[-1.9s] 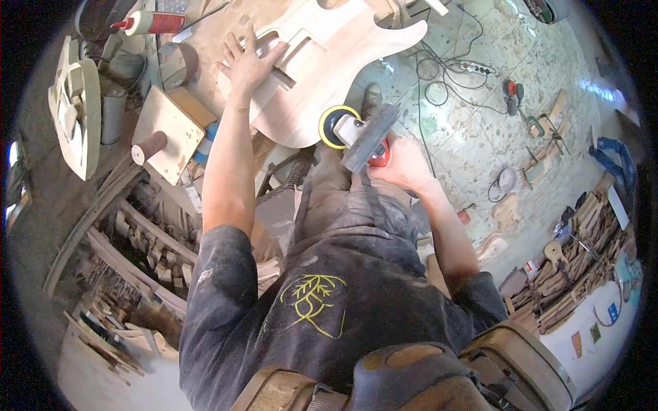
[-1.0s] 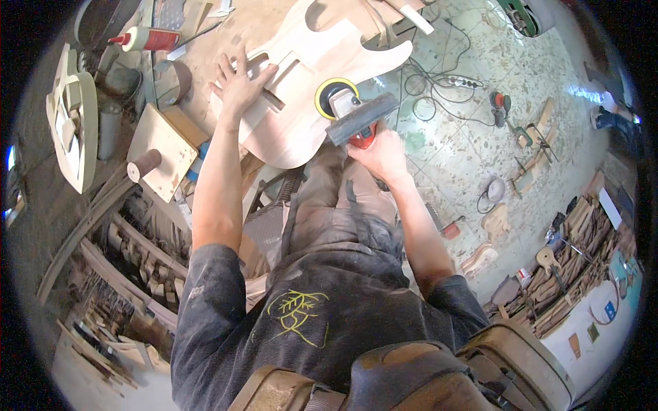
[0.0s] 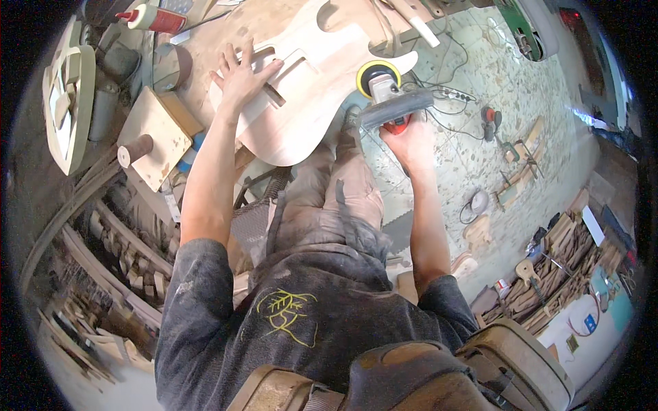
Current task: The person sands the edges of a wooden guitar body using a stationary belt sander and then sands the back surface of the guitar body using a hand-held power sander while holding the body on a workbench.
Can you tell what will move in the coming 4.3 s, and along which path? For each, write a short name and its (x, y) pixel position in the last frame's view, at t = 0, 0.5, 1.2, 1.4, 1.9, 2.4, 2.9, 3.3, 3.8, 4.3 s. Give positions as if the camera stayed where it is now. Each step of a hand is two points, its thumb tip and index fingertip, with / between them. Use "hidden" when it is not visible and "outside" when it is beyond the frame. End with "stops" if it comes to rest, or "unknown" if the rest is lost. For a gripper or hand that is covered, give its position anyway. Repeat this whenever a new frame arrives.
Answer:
red power sander with yellow pad: (389, 102) (371, 105) (364, 106) (352, 123) (353, 123) (348, 132) (343, 173) (344, 137) (371, 107) (425, 113)
right hand: (387, 125)/(406, 113) (380, 127)/(394, 109) (376, 128)/(382, 108) (370, 138)/(376, 116) (366, 143)/(373, 121) (368, 148)/(370, 127) (360, 189)/(363, 168) (350, 162)/(363, 142) (356, 131)/(380, 120) (405, 126)/(432, 120)

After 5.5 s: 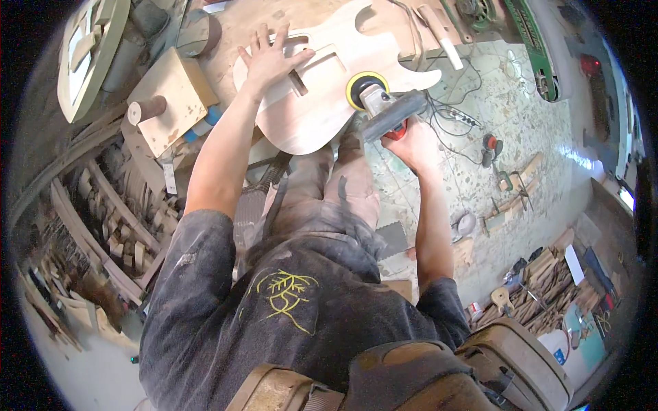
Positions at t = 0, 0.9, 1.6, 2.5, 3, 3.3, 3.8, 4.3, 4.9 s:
pale wooden guitar body: hidden (321, 71) (319, 76) (326, 75) (319, 62) (330, 41) (354, 22) (371, 10) (319, 67)
red power sander with yellow pad: (385, 110) (359, 166) (364, 131) (461, 174) (465, 190) (465, 188) (468, 186) (464, 184) (452, 191)
right hand: (388, 134)/(404, 120) (374, 188)/(380, 167) (365, 158)/(379, 139) (436, 167)/(457, 170) (450, 187)/(467, 186) (452, 184)/(466, 181) (452, 181)/(470, 178) (447, 182)/(466, 179) (433, 195)/(450, 188)

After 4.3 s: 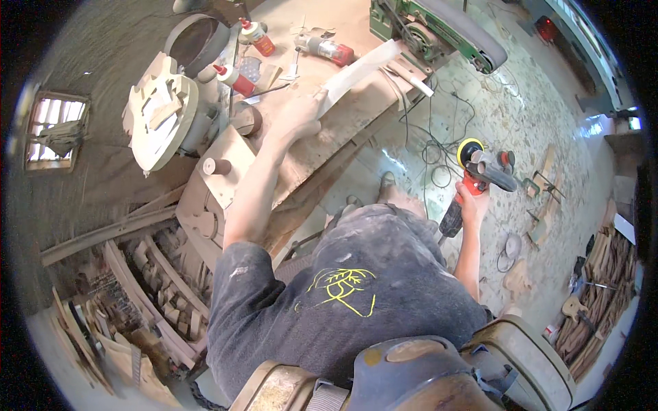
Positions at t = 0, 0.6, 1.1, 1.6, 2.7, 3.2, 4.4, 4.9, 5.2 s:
pale wooden guitar body: (353, 75) (337, 131) (338, 133) hidden (341, 137) hidden (340, 137) stops
red power sander with yellow pad: (474, 179) (468, 189) (424, 187) (373, 204) (391, 151) (379, 162) (375, 175) (378, 167) (399, 147)
left hand: (312, 119)/(324, 94) (367, 172)/(375, 153) (323, 134)/(313, 114) unknown
right hand: (459, 183)/(475, 176) (453, 198)/(467, 190) (415, 211)/(423, 199) (381, 225)/(385, 207) (393, 167)/(407, 156) (393, 173)/(400, 161) (390, 186)/(392, 168) (390, 184)/(395, 169) (402, 167)/(413, 153)

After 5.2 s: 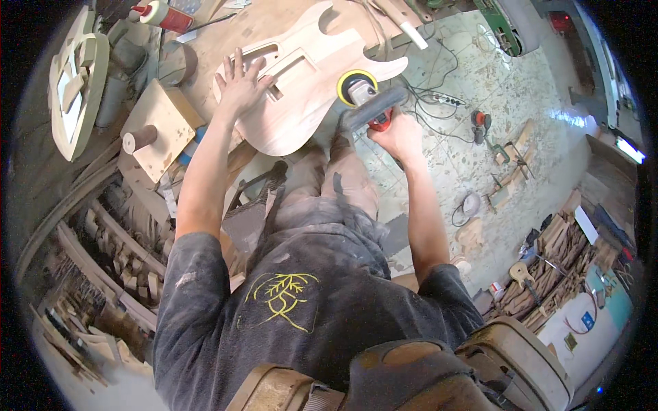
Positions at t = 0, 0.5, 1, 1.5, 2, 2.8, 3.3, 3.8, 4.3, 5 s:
pale wooden guitar body: (298, 79) (299, 77) (300, 76) (300, 75) (299, 75) (298, 79) (298, 70) (250, 37) (262, 54) (279, 45)
red power sander with yellow pad: (370, 104) (403, 102) (348, 114) (338, 133) (338, 144) (446, 121) (447, 191) (445, 184) (443, 176) (448, 183)
right hand: (370, 130)/(387, 113) (397, 123)/(416, 111) (360, 133)/(369, 114) (356, 145)/(361, 127) (356, 156)/(359, 135) (433, 140)/(451, 131) (444, 190)/(445, 185) (456, 184)/(446, 174) (457, 181)/(445, 165) (462, 187)/(449, 173)

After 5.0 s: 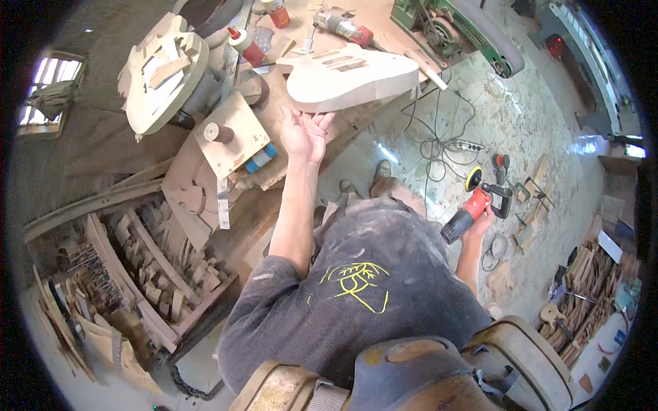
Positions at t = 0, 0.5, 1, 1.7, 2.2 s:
pale wooden guitar body: (347, 78) (347, 64) (347, 106) (352, 107) (352, 103)
red power sander with yellow pad: (476, 203) (475, 196) (474, 197) (484, 197) (507, 174)
left hand: (285, 105)/(306, 93) (270, 84)/(298, 73) (326, 140)/(320, 132) (344, 158)/(339, 147) (369, 145)/(360, 138)
right hand: (489, 204)/(476, 195) (487, 196)/(477, 187) (486, 191)/(476, 186) (494, 191)/(484, 187) (511, 169)/(502, 170)

